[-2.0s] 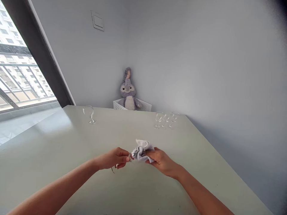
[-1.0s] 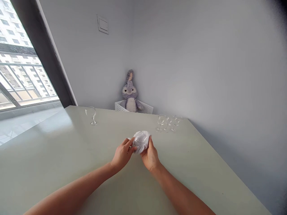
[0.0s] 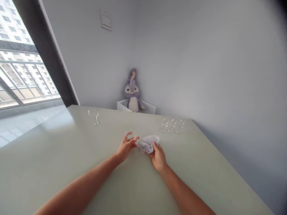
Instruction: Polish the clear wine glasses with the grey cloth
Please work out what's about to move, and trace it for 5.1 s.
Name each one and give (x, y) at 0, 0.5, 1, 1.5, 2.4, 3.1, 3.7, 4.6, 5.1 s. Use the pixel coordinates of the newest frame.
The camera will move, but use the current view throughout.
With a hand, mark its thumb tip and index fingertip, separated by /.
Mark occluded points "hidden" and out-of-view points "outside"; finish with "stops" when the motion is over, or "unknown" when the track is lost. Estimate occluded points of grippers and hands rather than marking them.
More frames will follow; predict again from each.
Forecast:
grey cloth: (148, 144) (132, 163) (134, 183) (134, 183) (133, 179) (156, 158) (145, 166) (150, 174) (150, 172)
clear wine glass: (139, 144) (128, 139) (144, 147) (168, 130) (169, 133) stops
clear wine glass: (95, 116) (95, 116) (95, 116) (95, 116) (94, 117) (137, 142) (139, 151) (142, 161) (145, 160)
left hand: (136, 138)/(133, 133) (135, 142)/(125, 130) (144, 154)/(138, 138) (139, 151)/(138, 141) (103, 118)/(89, 116) (139, 147)/(134, 134) (140, 152)/(137, 140) (142, 157)/(140, 163) (142, 160)/(140, 163)
right hand: (154, 141)/(150, 140) (140, 154)/(134, 161) (143, 149)/(141, 149) (167, 134)/(166, 134) (140, 158)/(144, 161) (161, 146)/(161, 142) (148, 154)/(143, 154) (149, 164)/(146, 159) (151, 167)/(147, 162)

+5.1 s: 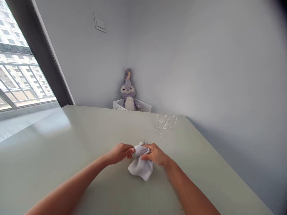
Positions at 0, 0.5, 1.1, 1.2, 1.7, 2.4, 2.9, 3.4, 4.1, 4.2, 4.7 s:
grey cloth: (141, 162) (144, 145) (141, 144) (145, 151) (138, 156) (139, 148) (134, 145) (133, 155) stops
clear wine glass: (136, 150) (133, 149) (138, 152) (141, 153) (141, 142) (127, 141) (116, 131) (134, 150) (172, 126) (172, 127) (170, 126)
left hand: (134, 152)/(133, 157) (133, 147)/(133, 156) (136, 157)/(136, 154) (136, 156)/(139, 149) (134, 153)/(135, 138) (129, 140)/(130, 140) (119, 130)/(114, 130) (140, 159)/(136, 139) (130, 151)/(136, 141) (130, 150)/(136, 141) (131, 147)/(133, 138)
right hand: (142, 157)/(139, 154) (146, 149)/(141, 149) (140, 146)/(139, 151) (145, 140)/(142, 148) (137, 149)/(136, 140) (139, 149)/(135, 145) (134, 157)/(130, 151) (135, 148)/(134, 148) (170, 131)/(170, 131) (168, 129)/(169, 129) (169, 138)/(167, 137)

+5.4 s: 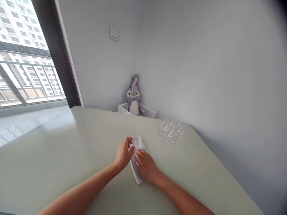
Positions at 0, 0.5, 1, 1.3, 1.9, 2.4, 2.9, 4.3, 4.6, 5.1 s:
grey cloth: (139, 158) (145, 139) (92, 121) (55, 131) (147, 170) (149, 176) stops
clear wine glass: (165, 133) (165, 133) (165, 133) (165, 133) (165, 133) (166, 131) (149, 130) (103, 117) stops
clear wine glass: (164, 127) (164, 127) (164, 127) (164, 127) (164, 127) (164, 127) (164, 127) (164, 128) (144, 127) (101, 125)
left hand: (132, 147)/(133, 140) (151, 147)/(150, 138) (100, 123)/(95, 120) (70, 129)/(63, 128) (150, 180)/(154, 162) (168, 139)/(165, 133) (149, 133)/(149, 132) (164, 130)/(163, 130) (146, 129)/(144, 129) (107, 128)/(104, 128)
right hand: (138, 162)/(134, 155) (159, 157)/(154, 156) (159, 156)/(155, 158) (158, 155)/(153, 157) (160, 156)/(155, 155) (156, 162)/(150, 163) (154, 162)/(149, 163) stops

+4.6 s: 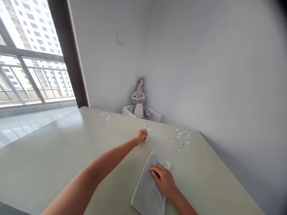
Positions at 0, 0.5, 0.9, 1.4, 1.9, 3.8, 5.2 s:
clear wine glass: (181, 142) (181, 142) (181, 142) (179, 142) (148, 138) hidden (98, 131)
clear wine glass: (146, 132) (103, 126) stops
clear wine glass: (177, 136) (177, 136) (177, 136) (177, 136) (177, 136) (124, 147) (91, 142)
left hand: (148, 134)/(147, 133) (109, 130)/(107, 129) unknown
right hand: (154, 171)/(149, 173) (153, 172)/(149, 174) (155, 170)/(151, 171) (177, 147)/(178, 146) (166, 145)/(168, 139) (120, 154)/(120, 151) unknown

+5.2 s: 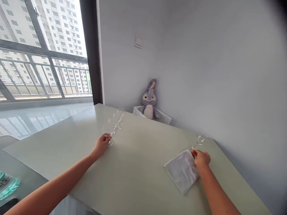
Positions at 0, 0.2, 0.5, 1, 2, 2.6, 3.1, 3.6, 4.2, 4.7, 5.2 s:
grey cloth: (183, 171) (183, 171) (183, 171) (183, 171) (160, 184) (154, 181) (153, 136) (202, 145) (244, 202) (161, 193) (198, 150)
clear wine glass: hidden (200, 143) (192, 142) (149, 143) (104, 140) stops
left hand: (111, 137)/(111, 136) (110, 137)/(111, 134) (103, 138)/(103, 133) (140, 151)/(140, 142) (109, 144)/(107, 142) (124, 153)/(124, 147) (137, 154)/(139, 150) (136, 152)/(138, 149) (137, 152)/(138, 148) (137, 152)/(138, 148) (139, 153)/(140, 150)

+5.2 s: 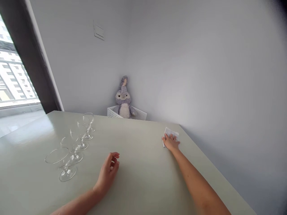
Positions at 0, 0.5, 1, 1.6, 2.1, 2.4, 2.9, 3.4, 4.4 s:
grey cloth: (170, 137) (130, 129) (111, 173) (197, 175) (156, 148) (149, 147) (151, 157) (150, 160) (125, 172)
clear wine glass: (61, 164) (61, 164) (61, 164) (61, 164) (61, 164) (61, 164) (61, 164) (82, 158) (124, 151)
left hand: (117, 162)/(118, 158) (117, 163)/(119, 159) (114, 166)/(115, 159) (120, 170)/(121, 164) (125, 183)/(132, 180) (110, 193)/(116, 192) (63, 174)/(50, 169) (93, 161)/(88, 156) (123, 155)/(123, 147)
right hand: (163, 137)/(166, 134) (124, 130)/(127, 126) (105, 190)/(102, 172) (189, 177)/(192, 165) (150, 150)/(153, 144) (144, 151)/(145, 144) (146, 153)/(146, 149) (150, 150)/(147, 151) (127, 162)/(124, 156)

